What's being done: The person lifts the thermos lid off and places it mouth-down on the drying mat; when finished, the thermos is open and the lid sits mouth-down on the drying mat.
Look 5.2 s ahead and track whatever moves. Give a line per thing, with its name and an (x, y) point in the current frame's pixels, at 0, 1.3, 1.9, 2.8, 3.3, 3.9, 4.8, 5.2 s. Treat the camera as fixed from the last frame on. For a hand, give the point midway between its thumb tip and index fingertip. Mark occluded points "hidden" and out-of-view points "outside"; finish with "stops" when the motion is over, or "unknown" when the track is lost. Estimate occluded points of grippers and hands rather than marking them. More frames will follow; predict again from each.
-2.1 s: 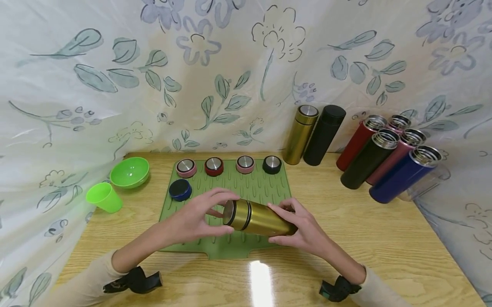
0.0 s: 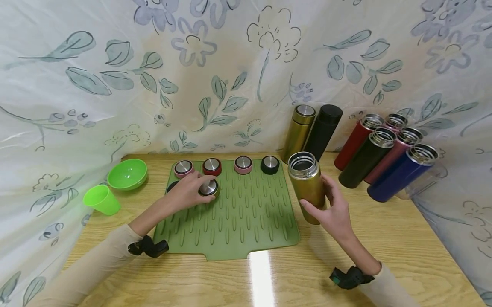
gold thermos body: (309, 189) (363, 176) (373, 176) (375, 178) stops
left hand: (216, 189) (215, 191) (217, 191) (216, 197) (214, 197) (219, 195) (235, 205) (233, 200)
right hand: (314, 188) (369, 176) (378, 174) (381, 176) (381, 175) (387, 176) (331, 147) (330, 136)

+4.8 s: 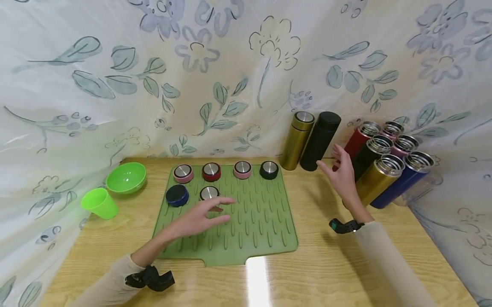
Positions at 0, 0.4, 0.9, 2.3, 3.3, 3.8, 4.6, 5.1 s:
black thermos body: (318, 146) (318, 146) (319, 146) (282, 192) (278, 209) (275, 211) (271, 212) (279, 207)
black thermos lid: (329, 121) (329, 121) (329, 121) (248, 187) (235, 213) (233, 215) (230, 214) (231, 208)
left hand: (235, 211) (233, 205) (241, 195) (233, 204) (237, 225) (236, 227) (235, 224) (232, 209)
right hand: (329, 153) (329, 142) (325, 138) (279, 193) (266, 213) (263, 215) (260, 214) (263, 208)

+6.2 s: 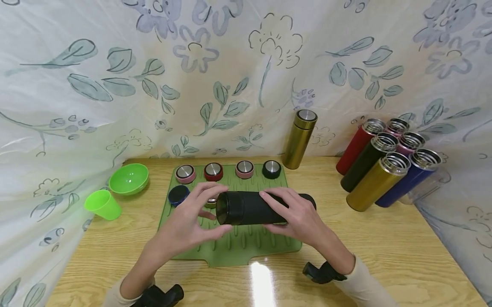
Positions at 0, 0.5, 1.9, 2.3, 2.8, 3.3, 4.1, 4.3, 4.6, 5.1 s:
black thermos body: (278, 208) (277, 208) (277, 208) (276, 208) (277, 211) (276, 219) stops
black thermos lid: (229, 208) (229, 206) (229, 206) (228, 208) (230, 209) (239, 215) stops
left hand: (231, 211) (230, 209) (230, 211) (230, 211) (234, 212) (242, 220) (245, 225) (243, 222) stops
right hand: (262, 211) (261, 210) (262, 211) (261, 210) (262, 213) (272, 221) stops

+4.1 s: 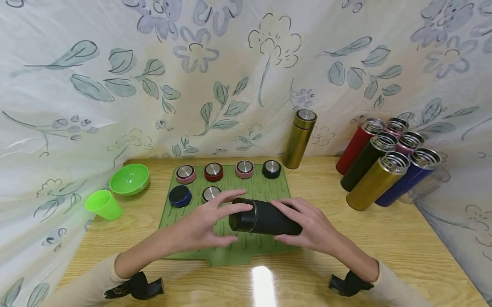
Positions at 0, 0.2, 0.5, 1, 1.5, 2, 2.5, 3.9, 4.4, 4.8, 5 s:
black thermos body: (278, 218) (278, 219) (278, 219) (278, 218) (278, 218) (278, 216) (279, 214) (355, 201) (385, 201) (422, 204) (426, 204)
black thermos lid: (242, 216) (241, 216) (241, 217) (241, 214) (241, 215) (241, 214) (239, 211) (247, 193) stops
left hand: (245, 224) (243, 221) (244, 221) (244, 219) (247, 223) (246, 217) (245, 212) (253, 193) stops
right hand: (274, 221) (275, 222) (273, 221) (274, 220) (274, 221) (274, 220) (277, 217) (363, 198) (395, 199) (434, 199) (439, 199)

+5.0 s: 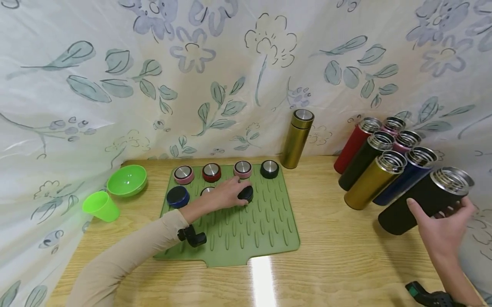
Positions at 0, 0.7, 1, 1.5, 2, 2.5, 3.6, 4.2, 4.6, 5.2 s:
gold thermos body: (295, 144) (295, 144) (295, 144) (295, 144) (295, 144) (295, 144) (300, 150) (294, 176) (292, 210) (292, 212)
gold thermos lid: (303, 119) (303, 119) (303, 119) (303, 119) (303, 119) (303, 119) (301, 123) (278, 161) (264, 201) (263, 206)
left hand: (252, 194) (252, 194) (251, 195) (257, 192) (255, 185) (249, 177) (250, 172) (262, 176) (265, 208) (264, 211)
right hand: (436, 197) (435, 196) (433, 197) (433, 202) (340, 193) (311, 163) (302, 138) (292, 177) (286, 210) (287, 214)

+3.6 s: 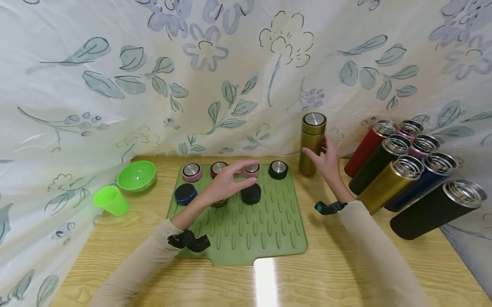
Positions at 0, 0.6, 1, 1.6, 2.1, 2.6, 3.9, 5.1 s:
gold thermos body: (311, 152) (305, 179) (302, 213) (301, 215) (303, 218) stops
gold thermos lid: (314, 124) (289, 163) (274, 204) (273, 208) stops
left hand: (259, 172) (272, 177) (274, 211) (273, 213) stops
right hand: (313, 140) (303, 179) (295, 213) (296, 217) (297, 220) stops

